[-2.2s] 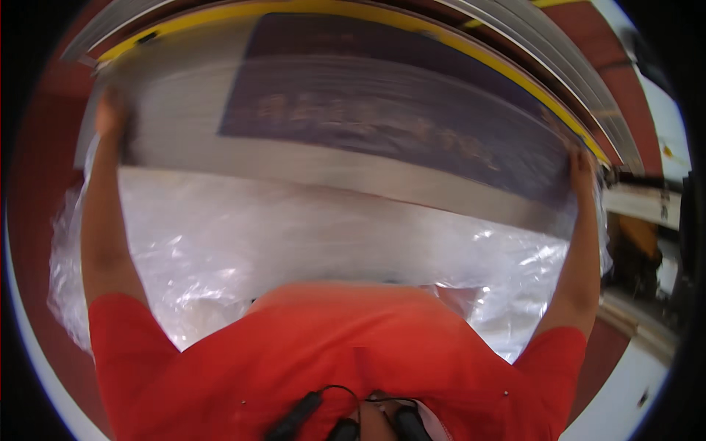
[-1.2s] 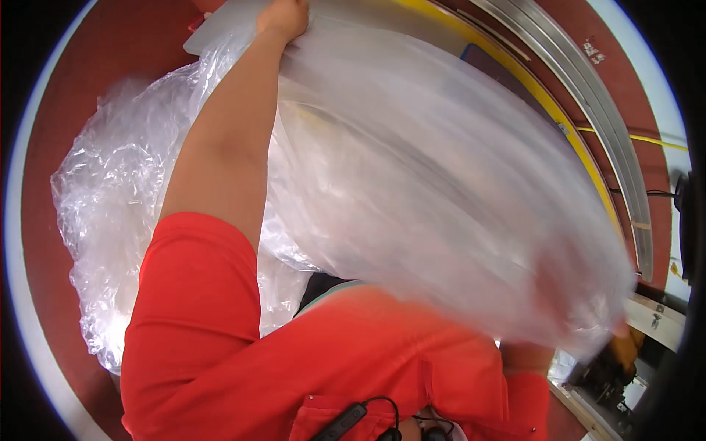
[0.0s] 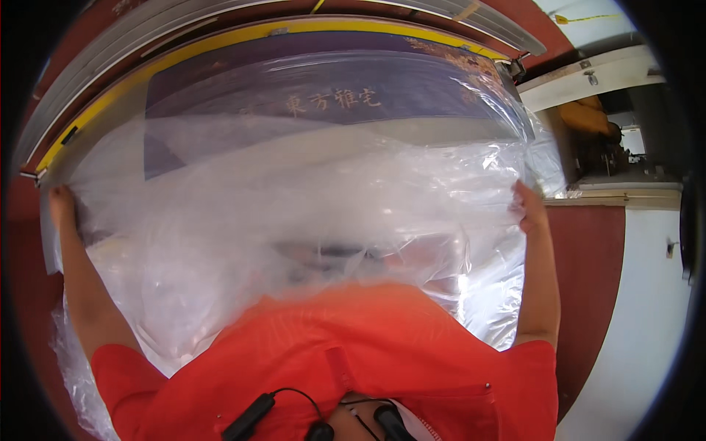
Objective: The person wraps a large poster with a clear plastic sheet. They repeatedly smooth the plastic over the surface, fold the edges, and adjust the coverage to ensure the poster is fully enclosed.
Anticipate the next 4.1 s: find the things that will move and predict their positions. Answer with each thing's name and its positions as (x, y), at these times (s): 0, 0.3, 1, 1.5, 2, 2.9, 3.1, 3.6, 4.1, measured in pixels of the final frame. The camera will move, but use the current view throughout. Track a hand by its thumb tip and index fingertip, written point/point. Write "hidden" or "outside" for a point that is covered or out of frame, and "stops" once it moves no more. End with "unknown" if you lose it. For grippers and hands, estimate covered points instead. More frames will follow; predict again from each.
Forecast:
large clear plastic sheet: (309, 193) (331, 160) (311, 178) (320, 159) (323, 165) (283, 135) (288, 138) (286, 136) (321, 173)
left hand: (63, 180)/(60, 184) (61, 184)/(59, 189) (59, 199)/(57, 205) (57, 200)/(55, 205) (48, 222)/(51, 224) (53, 170)/(49, 168) (50, 172)/(49, 171) (38, 159)/(43, 156) (88, 137)/(86, 135)
right hand: (529, 178)/(524, 185) (545, 157)/(537, 160) (422, 109)/(438, 81) (446, 85)/(459, 71) (462, 68)/(469, 70) (473, 43)/(474, 54) (478, 48)/(477, 54) (438, 23)/(440, 25) (318, 152)/(322, 99)

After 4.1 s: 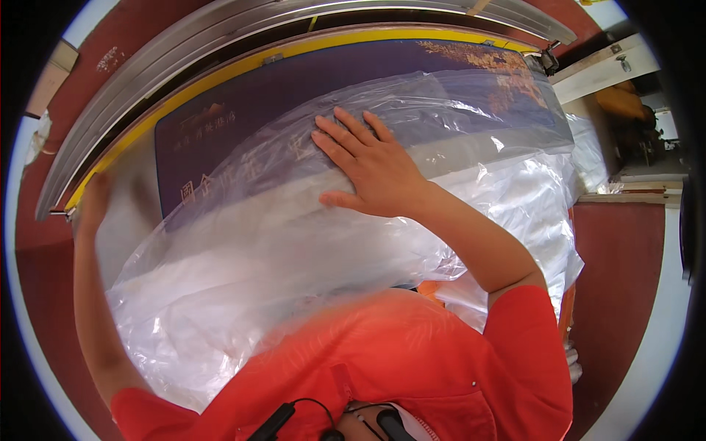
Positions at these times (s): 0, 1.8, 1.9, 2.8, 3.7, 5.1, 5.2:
large clear plastic sheet: (331, 215) (374, 163) (369, 155) (335, 204) (258, 226) (308, 260) (307, 253)
left hand: (109, 181)/(107, 177) (81, 240)/(78, 239) (89, 201)/(85, 201) (86, 230)/(79, 226) (90, 228)/(88, 228) (90, 221)/(89, 221) (92, 216)/(90, 216)
right hand: (327, 192)/(324, 133) (657, 120)/(650, 113) unknown

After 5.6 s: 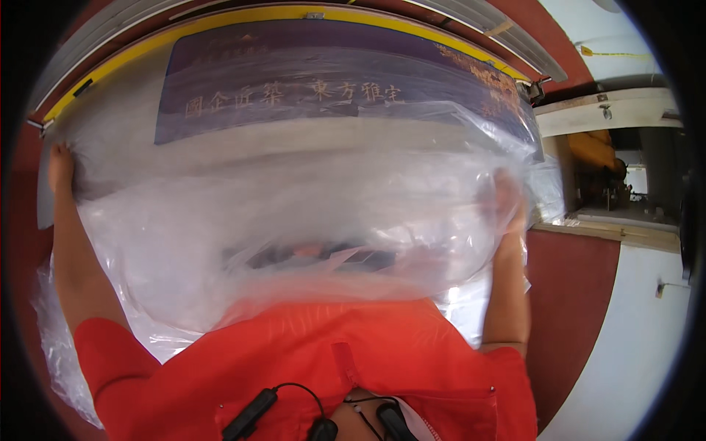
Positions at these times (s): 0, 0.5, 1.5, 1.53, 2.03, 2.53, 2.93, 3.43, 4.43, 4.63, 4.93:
large clear plastic sheet: (303, 187) (308, 157) (301, 135) (299, 132) (304, 125) (301, 124) (296, 114) (316, 140) (263, 185) (277, 179) (317, 179)
left hand: (63, 145)/(59, 150) (64, 143)/(61, 151) (29, 170)/(32, 171) (32, 166)/(33, 168) (76, 91)/(65, 109) (65, 108)/(68, 109) (61, 92)/(65, 98) (270, 10)/(265, 15) (103, 97)/(96, 102) (111, 83)/(105, 88) (111, 83)/(104, 86)
right hand: (525, 173)/(514, 169) (485, 134)/(504, 121) (472, 58)/(465, 61) (476, 58)/(469, 60) (466, 46)/(471, 57) (478, 47)/(474, 52) (459, 37)/(455, 42) (422, 51)/(419, 56) (486, 184)/(484, 184) (375, 256)/(380, 236) (500, 205)/(491, 195)

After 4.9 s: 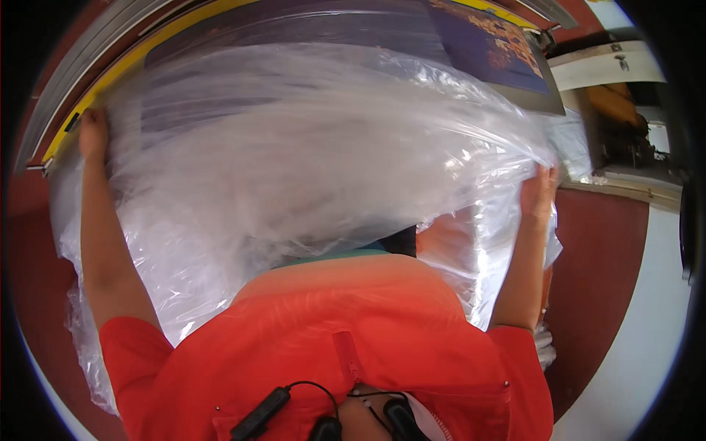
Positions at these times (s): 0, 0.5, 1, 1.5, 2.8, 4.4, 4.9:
large clear plastic sheet: (314, 160) (339, 125) (325, 127) (348, 102) (293, 137) (285, 99) (284, 192)
left hand: (99, 108)/(94, 112) (102, 111)/(97, 114) (99, 115)/(95, 115) (92, 121)/(87, 122) (72, 201)/(76, 199) (98, 81)/(102, 86) (134, 315)/(133, 324)
right hand: (522, 167)/(512, 156) (616, 95)/(621, 96) (536, 138)/(513, 128) (579, 88)/(580, 62) (411, 5)/(417, 3) outside (288, 59)/(302, 63)

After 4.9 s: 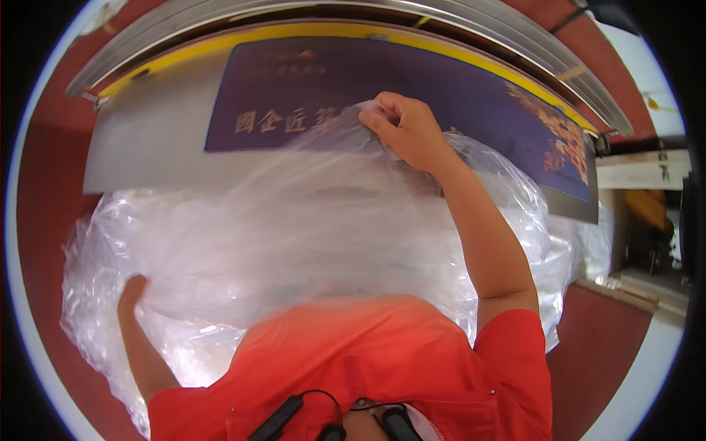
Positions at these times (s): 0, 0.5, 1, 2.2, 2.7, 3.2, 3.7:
large clear plastic sheet: (325, 226) (347, 246) (341, 262) (384, 200) (352, 186) (286, 207) (273, 194)
left hand: (139, 275)/(135, 282) (353, 145)/(350, 133) (335, 154)/(343, 154) (132, 128)/(129, 118) (109, 142)/(104, 147) (114, 132)/(114, 138) (119, 126)/(120, 130)
right hand: (372, 114)/(384, 121) (393, 147)/(408, 147) (379, 183)/(362, 162) (566, 223)/(583, 203) (573, 173)/(584, 164) (316, 130)/(323, 130) (214, 131)/(226, 120)

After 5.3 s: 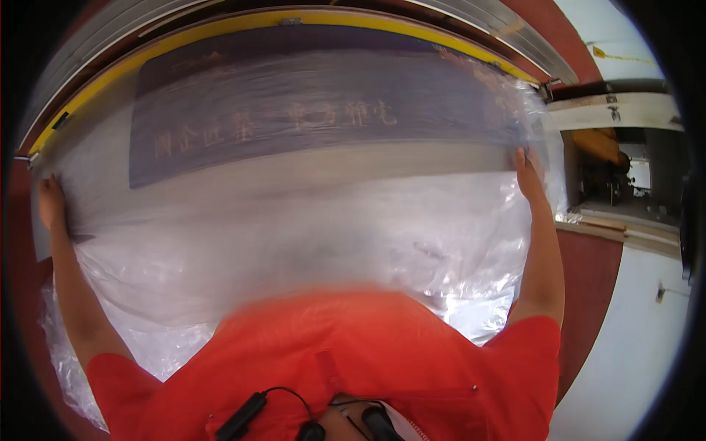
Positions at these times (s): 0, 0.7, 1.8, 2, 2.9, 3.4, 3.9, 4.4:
large clear plastic sheet: (303, 187) (297, 184) (267, 137) (274, 138) (285, 168) (330, 172) (281, 191) (282, 207)
left hand: (51, 176)/(48, 181) (28, 227)/(32, 213) (46, 126)/(45, 140) (66, 113)/(67, 124) (81, 101)/(82, 93) (136, 137)/(128, 149) (65, 206)/(63, 219) (42, 248)/(47, 245)
right hand: (515, 150)/(526, 144) (418, 91)/(427, 75) (457, 30)/(456, 41) (477, 45)/(474, 51) (381, 42)/(379, 49) (413, 121)/(428, 99) (411, 124)/(434, 94) (438, 83)/(450, 87)

